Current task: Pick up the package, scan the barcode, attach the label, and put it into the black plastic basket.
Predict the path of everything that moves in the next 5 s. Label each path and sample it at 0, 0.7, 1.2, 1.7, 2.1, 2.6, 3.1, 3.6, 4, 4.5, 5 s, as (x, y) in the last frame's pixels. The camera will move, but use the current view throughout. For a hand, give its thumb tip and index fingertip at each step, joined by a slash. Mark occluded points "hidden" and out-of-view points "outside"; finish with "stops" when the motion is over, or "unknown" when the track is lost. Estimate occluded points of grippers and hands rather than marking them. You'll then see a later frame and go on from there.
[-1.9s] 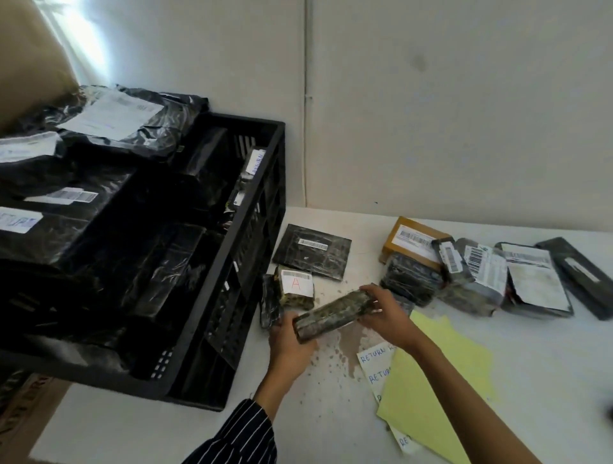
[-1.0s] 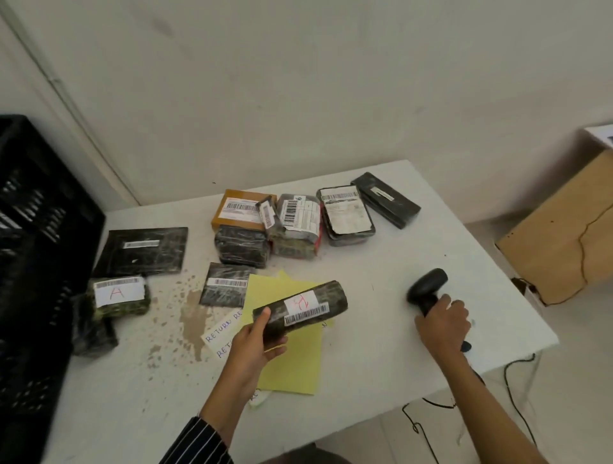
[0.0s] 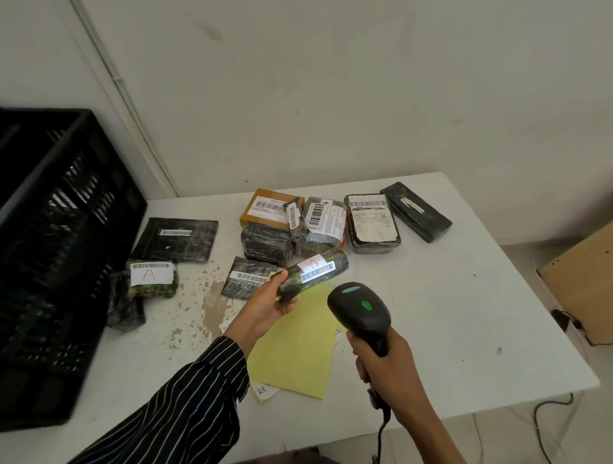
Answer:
long narrow black wrapped package: (312, 272) (306, 280) (214, 314) (184, 329) (175, 328) stops
black barcode scanner: (368, 330) (386, 314) (416, 320) stops
plain yellow sheet: (296, 342) (296, 342) (296, 342) (315, 320) (316, 311) (329, 321) (316, 340) (286, 384) hidden hidden hidden
sheet of RETURN stickers: (262, 387) (262, 387) (262, 387) (262, 387) (259, 340) (259, 338) (222, 328) (228, 317) (286, 357) stops
white RETURN sticker: hidden hidden hidden hidden hidden (283, 288) (262, 271) (264, 257) (301, 308) (302, 311) (347, 282)
white RETURN sticker: hidden hidden hidden hidden hidden hidden hidden (276, 343) (328, 380) stops
left hand: (288, 273)/(296, 279) (280, 284)/(288, 288) (189, 329)/(195, 327) (164, 351)/(133, 345) (265, 381)/(266, 345) (243, 347)/(226, 323) (191, 305)/(195, 310) (177, 289)/(179, 298) (244, 337)/(235, 307) (295, 374)/(281, 337) (295, 356)/(283, 314)
right hand: (348, 336)/(355, 341) (375, 331)/(387, 321) (376, 324)/(401, 302) (311, 349)/(312, 333) (294, 337)/(300, 312) (305, 348)/(315, 331) (285, 353)/(302, 342) (331, 285)/(303, 293) (325, 329)/(334, 319) (298, 314)/(299, 312) (347, 272)/(345, 278)

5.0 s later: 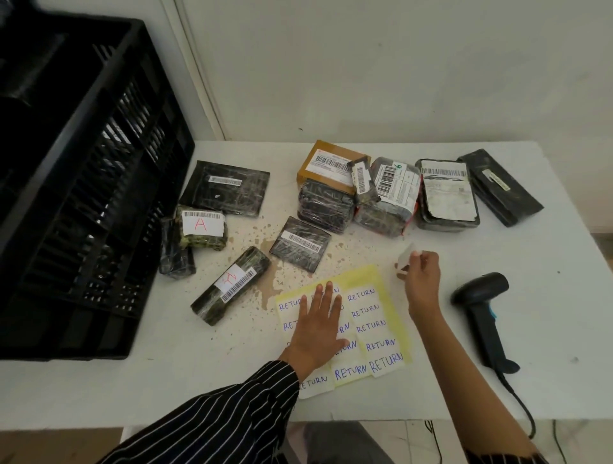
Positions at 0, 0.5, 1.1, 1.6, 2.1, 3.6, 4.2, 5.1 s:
long narrow black wrapped package: (231, 285) (231, 285) (234, 276) (245, 259) (233, 263) (238, 255) (240, 252) (11, 100)
white RETURN sticker: (406, 258) (271, 300) (289, 286) (281, 273) (241, 261) (238, 258) (242, 253) outside
left hand: (347, 330)/(337, 285) (264, 286)/(269, 291) (257, 261)/(250, 231) (218, 245)/(209, 243) (214, 265)/(195, 259) (226, 259)/(220, 242) (228, 258)/(222, 238) outside
right hand: (416, 251)/(412, 256) (263, 309)/(267, 296) (290, 285)/(292, 292) (283, 275)/(284, 282) (253, 257)/(254, 256) (248, 246)/(252, 235) (252, 254)/(249, 241) (27, 157)/(41, 121)

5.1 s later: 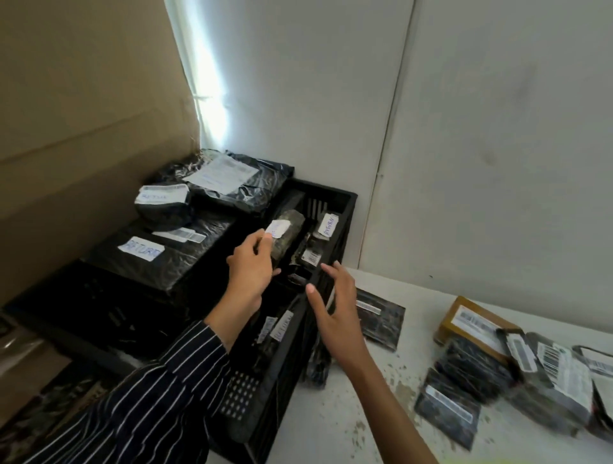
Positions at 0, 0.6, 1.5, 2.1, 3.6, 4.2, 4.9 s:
long narrow black wrapped package: (283, 234) (305, 225) (297, 232) (297, 232) (297, 232) hidden hidden
flat wide black wrapped package: (375, 317) (375, 317) (375, 317) (366, 310) (517, 449) outside outside
white RETURN sticker: (278, 229) (305, 224) (296, 230) (296, 230) hidden hidden hidden
left hand: (264, 231)/(265, 227) (315, 242)/(290, 218) (333, 238)/(335, 237) (362, 314)/(345, 303) (474, 436)/(458, 411) outside outside
right hand: (308, 285)/(317, 261) (305, 284)/(312, 260) (335, 298)/(332, 283) (390, 337)/(394, 334) outside outside outside

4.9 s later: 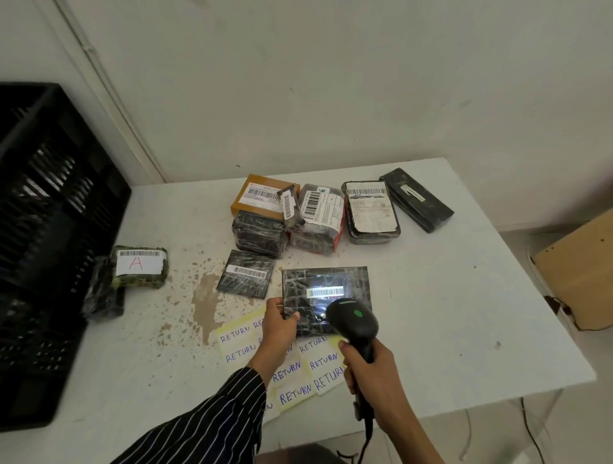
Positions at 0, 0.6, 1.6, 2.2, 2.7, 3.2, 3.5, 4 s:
flat wide black wrapped package: (326, 299) (326, 299) (294, 243) (248, 205) (293, 273) (351, 289) stops
black barcode scanner: (357, 340) (358, 341) (325, 295) (285, 270) (371, 306) (429, 319) (433, 327) (433, 327)
sheet of RETURN stickers: (283, 359) (283, 359) (283, 359) (283, 359) (283, 359) (283, 359) (281, 353) (243, 341)
white RETURN sticker: (329, 380) (329, 380) (329, 380) (329, 380) (329, 380) (329, 380) (329, 380) (278, 372)
left hand: (295, 313)/(287, 301) (295, 312)/(286, 300) (263, 265)/(251, 252) (210, 232)/(193, 216) (260, 290)/(252, 279) (319, 304)/(311, 295) (313, 376)/(310, 336) (259, 376)/(269, 330)
right hand: (341, 345)/(346, 355) (340, 346)/(345, 358) (299, 300)/(308, 298) (259, 275)/(266, 275) (356, 321)/(372, 313) (416, 333)/(442, 321) (329, 396)/(329, 374) (273, 375)/(274, 376)

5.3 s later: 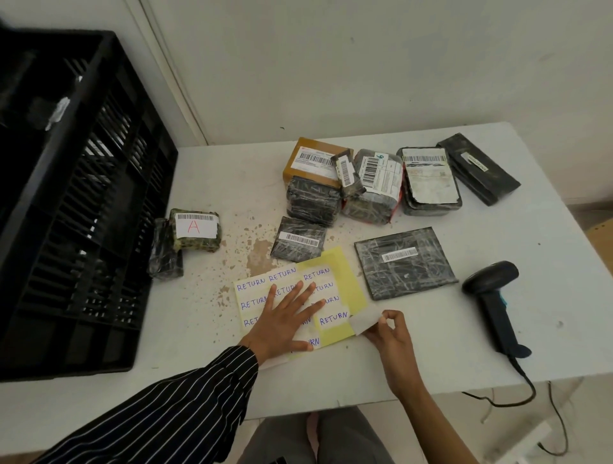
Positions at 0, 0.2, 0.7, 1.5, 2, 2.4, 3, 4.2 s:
flat wide black wrapped package: (405, 262) (405, 262) (405, 262) (405, 262) (402, 261) (403, 260) (398, 256) outside
white RETURN sticker: (366, 319) (391, 310) (373, 295) (403, 269) (404, 270) (403, 271) (391, 266) outside
left hand: (314, 348)/(319, 297) (316, 346)/(324, 298) (377, 286)/(371, 305) (391, 269)/(391, 265) (393, 263)/(378, 260) (388, 273)/(378, 261) (359, 256)/(346, 243) outside
right hand: (380, 316)/(376, 320) (401, 310)/(394, 311) (376, 304)/(370, 294) (417, 262)/(418, 269) (416, 263)/(420, 250) (425, 263)/(432, 246) (432, 247)/(439, 242) outside

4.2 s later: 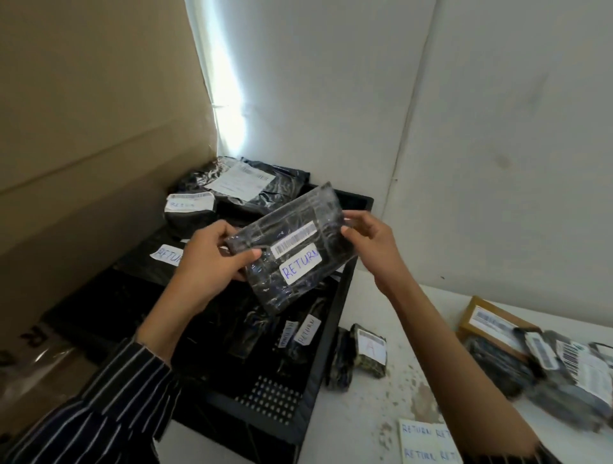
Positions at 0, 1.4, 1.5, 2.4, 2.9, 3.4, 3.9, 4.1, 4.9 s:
flat wide black wrapped package: (291, 248) (293, 319) (297, 322) (287, 318) (287, 318) (287, 318) hidden hidden hidden
small package with red A label: (370, 349) hidden hidden hidden (371, 348) (416, 369) outside outside outside
white RETURN sticker: (301, 263) (297, 326) (303, 328) (300, 328) (300, 328) hidden hidden hidden hidden
left hand: (258, 253)/(243, 248) (272, 351)/(282, 294) (281, 353)/(282, 299) (413, 315)/(406, 311) (364, 352)/(352, 337) (396, 365)/(394, 353) (527, 461)/(514, 433) outside/(550, 460) outside
right hand: (343, 228)/(339, 214) (330, 291)/(320, 273) (331, 291)/(320, 272) (404, 348)/(397, 346) (381, 355)/(379, 362) (427, 368)/(428, 364) outside outside outside

